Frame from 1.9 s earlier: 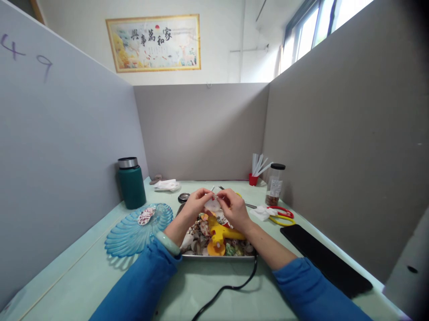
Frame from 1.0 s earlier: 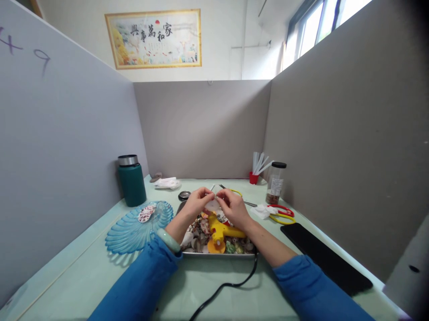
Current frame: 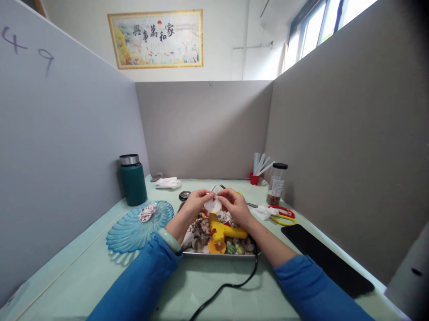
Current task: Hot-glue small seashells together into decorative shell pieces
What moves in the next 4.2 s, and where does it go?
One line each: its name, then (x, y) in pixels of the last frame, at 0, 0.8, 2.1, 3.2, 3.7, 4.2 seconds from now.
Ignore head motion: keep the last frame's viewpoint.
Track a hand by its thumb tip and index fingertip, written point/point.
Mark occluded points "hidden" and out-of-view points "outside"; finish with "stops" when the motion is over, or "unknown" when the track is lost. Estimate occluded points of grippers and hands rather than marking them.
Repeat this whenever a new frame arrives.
right hand: (219, 197)/(219, 196) (221, 195)/(220, 195) (221, 194)/(220, 196) (219, 198)/(218, 204) (218, 202)/(216, 205) (220, 196)/(220, 203)

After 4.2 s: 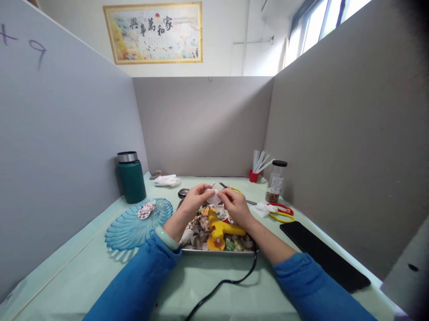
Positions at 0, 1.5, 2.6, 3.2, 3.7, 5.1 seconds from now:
right hand: (220, 194)/(219, 200) (219, 196)/(217, 195) (221, 191)/(223, 187) (221, 192)/(222, 194) (222, 191)/(220, 194) (221, 194)/(216, 190)

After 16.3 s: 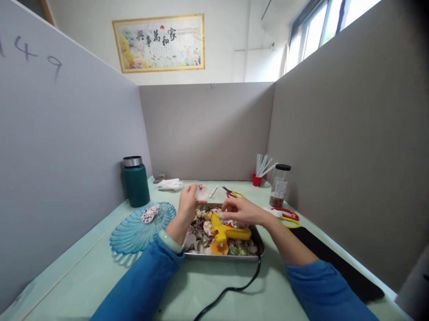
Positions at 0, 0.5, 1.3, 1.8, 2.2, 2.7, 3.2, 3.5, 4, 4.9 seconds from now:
white seashell craft piece: (201, 193) (197, 191) (203, 193) (205, 193) (205, 193) (203, 192) (205, 194) (212, 199) (217, 201) (217, 201)
yellow hot glue gun: (226, 232) (224, 216) (223, 192) (225, 191) (224, 191) (229, 189) (225, 225) (228, 230) stops
left hand: (198, 182)/(200, 186) (197, 185)/(194, 188) (205, 188)/(202, 189) (206, 188)/(204, 189) (206, 187)/(203, 188) (203, 187)/(200, 189) (207, 189)/(204, 188) (216, 194)/(213, 192) (222, 197)/(222, 195) (217, 191)/(217, 197)
right hand: (221, 218)/(224, 215) (234, 221)/(224, 211) (218, 204)/(216, 201) (220, 203)/(217, 200) (219, 203)/(217, 201) (225, 199)/(224, 198) (233, 241)/(227, 225) (229, 203)/(230, 206) (225, 196)/(225, 202) (226, 198)/(225, 202)

